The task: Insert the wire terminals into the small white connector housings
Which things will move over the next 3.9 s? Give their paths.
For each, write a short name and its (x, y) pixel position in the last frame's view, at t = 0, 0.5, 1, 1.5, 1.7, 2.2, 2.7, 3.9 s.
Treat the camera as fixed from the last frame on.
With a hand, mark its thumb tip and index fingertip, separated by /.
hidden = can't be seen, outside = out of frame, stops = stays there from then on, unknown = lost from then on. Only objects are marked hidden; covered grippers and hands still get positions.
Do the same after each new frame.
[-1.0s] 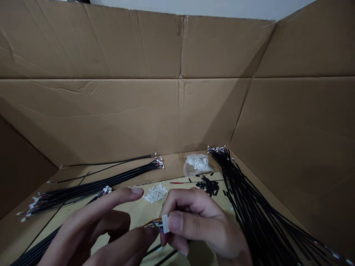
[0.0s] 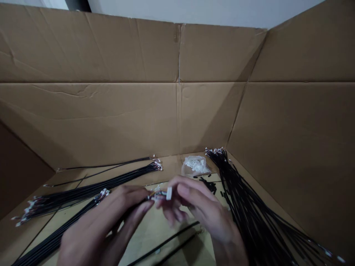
black cable with white connector: (136, 207) (226, 137) hidden hidden hidden hidden hidden hidden
black cable with colored wire ends: (155, 248) (155, 248) (137, 260) (123, 247) (95, 256) (130, 193) (129, 199) (104, 218)
right hand: (169, 187)/(160, 202) (209, 142)/(205, 143) (218, 164)/(218, 160) (196, 189)/(196, 184) (194, 189)/(194, 183) (189, 187)/(189, 182) (169, 156)/(167, 168) (157, 182)/(155, 182)

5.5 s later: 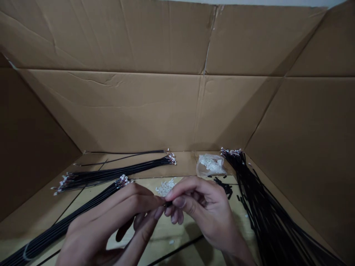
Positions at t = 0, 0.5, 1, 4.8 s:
black cable with colored wire ends: hidden hidden (129, 212) (150, 202)
short black sleeve tube: (169, 203) (165, 209) (169, 203) (176, 192)
right hand: (170, 195)/(168, 201) (169, 209)/(159, 211) (166, 207)/(155, 198) (180, 190)/(174, 198)

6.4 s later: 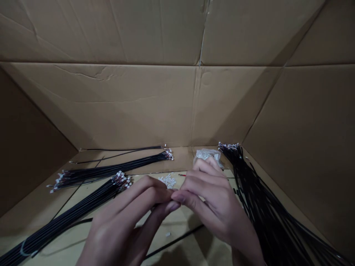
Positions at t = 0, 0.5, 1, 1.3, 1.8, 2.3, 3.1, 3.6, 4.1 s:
black cable with colored wire ends: (86, 221) (86, 223) (91, 224) (91, 223) (82, 223) (72, 239) (77, 239) (130, 198) (162, 188)
short black sleeve tube: hidden hidden hidden (188, 157) (179, 166) (180, 173) (170, 169) (168, 185) (169, 187)
left hand: (176, 204)/(173, 208) (163, 188)/(180, 177) (168, 180)/(179, 180) (169, 184)/(179, 186) (170, 184)/(175, 183) (159, 192)/(170, 194) (164, 186)/(168, 189) (161, 184)/(163, 195) (157, 193)/(163, 197)
right hand: (173, 189)/(185, 204) (196, 165)/(199, 168) (191, 167)/(193, 166) (187, 155)/(185, 162) (176, 167)/(176, 171) (179, 177)/(178, 177) (170, 172)/(171, 173) (163, 187)/(164, 185) (164, 188)/(168, 187)

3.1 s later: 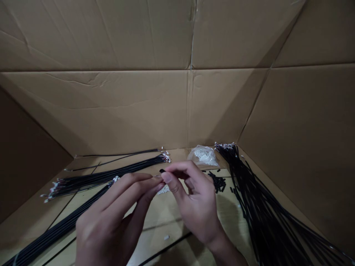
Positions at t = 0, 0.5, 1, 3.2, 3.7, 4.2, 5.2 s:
black cable with colored wire ends: (69, 244) (122, 201) (154, 189) (116, 222) (146, 198) (127, 215) (140, 206)
short black sleeve tube: (163, 171) (160, 186) (161, 188) (157, 205) (169, 186) (160, 199) hidden
left hand: (156, 187)/(161, 191) (153, 186)/(156, 197) (149, 195)/(155, 198) unknown
right hand: (163, 174)/(164, 175) (156, 188)/(156, 187) (156, 189)/(159, 188) (154, 205)/(155, 212) (167, 183)/(170, 189) (160, 189)/(172, 203) (169, 185)/(180, 201)

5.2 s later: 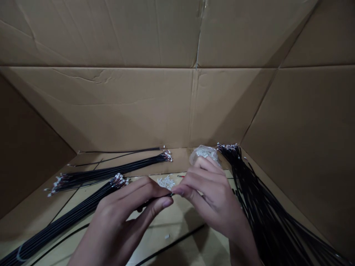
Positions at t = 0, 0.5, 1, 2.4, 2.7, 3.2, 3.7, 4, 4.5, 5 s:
black cable with colored wire ends: (144, 205) (109, 187) (103, 190) (113, 198) (114, 196) (133, 187) (130, 198) (137, 194) (145, 191) (144, 191)
small white connector housing: hidden hidden hidden hidden hidden hidden hidden hidden (178, 171) (170, 178)
left hand: (170, 199)/(167, 211) (133, 176)/(140, 165) (128, 179)/(135, 166) (146, 177)/(147, 191) (146, 175)/(150, 190) (160, 174)/(160, 187) (148, 179)/(159, 184) (157, 177)/(169, 183) (168, 179)/(166, 191) (168, 179)/(163, 198)
right hand: (174, 185)/(184, 202) (165, 184)/(167, 183) (165, 185)/(166, 182) (162, 181)/(156, 181) (166, 183)/(152, 181) (164, 177)/(163, 182) (172, 167)/(171, 180) (174, 173)/(171, 182) (179, 165)/(176, 169) (176, 173)/(172, 177)

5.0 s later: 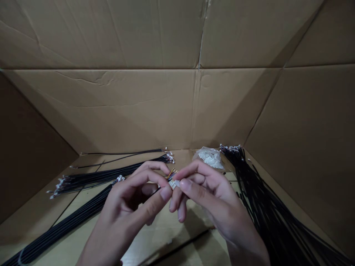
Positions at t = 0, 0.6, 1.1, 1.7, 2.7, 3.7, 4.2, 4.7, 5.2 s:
black cable with colored wire ends: (147, 197) (147, 197) (140, 205) (143, 207) (142, 198) (144, 195) (147, 192) (148, 199) (146, 199)
small white connector housing: (174, 184) (173, 182) (175, 182) (180, 189) (182, 184) (179, 184) (185, 182) (183, 186) (180, 189)
left hand: (172, 185)/(167, 205) (172, 183)/(172, 198) (173, 186)/(167, 188) (176, 188)/(171, 193) (165, 175)/(166, 181) (164, 176)/(162, 178) (166, 177)/(170, 189) (175, 181)/(175, 191) (169, 182)/(170, 194)
right hand: (180, 178)/(176, 183) (177, 182)/(173, 187) (175, 188)/(177, 192) (185, 171)/(180, 170) (174, 171)/(177, 179) (172, 175)/(172, 182) (174, 166)/(177, 176) (177, 176)/(177, 184) (182, 187)/(182, 195)

